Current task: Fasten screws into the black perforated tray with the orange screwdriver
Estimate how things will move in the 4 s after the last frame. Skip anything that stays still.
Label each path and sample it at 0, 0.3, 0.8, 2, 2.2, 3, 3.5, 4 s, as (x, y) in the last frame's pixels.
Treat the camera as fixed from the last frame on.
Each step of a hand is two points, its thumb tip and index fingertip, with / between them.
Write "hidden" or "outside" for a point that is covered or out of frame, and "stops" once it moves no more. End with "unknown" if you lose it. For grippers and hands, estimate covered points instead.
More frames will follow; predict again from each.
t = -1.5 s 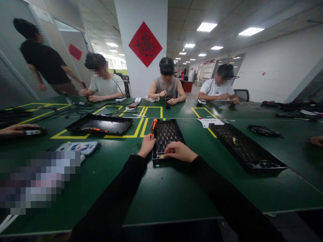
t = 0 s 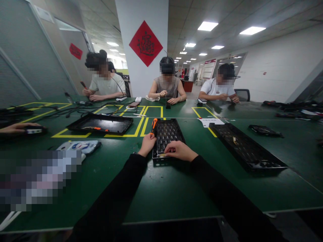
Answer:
right hand: (166, 156)/(165, 154) (167, 155)/(165, 154) (166, 156)/(165, 153) (166, 155)/(165, 154) (166, 156)/(165, 153) (166, 155)/(165, 154) (166, 155)/(165, 155) (171, 139)/(172, 143)

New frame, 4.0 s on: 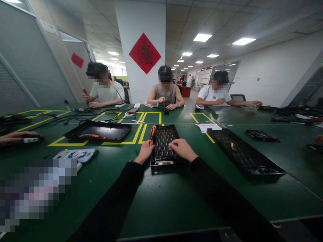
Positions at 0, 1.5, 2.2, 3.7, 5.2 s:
orange and black screwdriver: (152, 134) (153, 134) (153, 134) (169, 139) (166, 138)
right hand: (169, 146)/(170, 150) (160, 160)/(159, 160) (159, 160)/(160, 160) (167, 141)/(167, 139) (162, 145)/(161, 139)

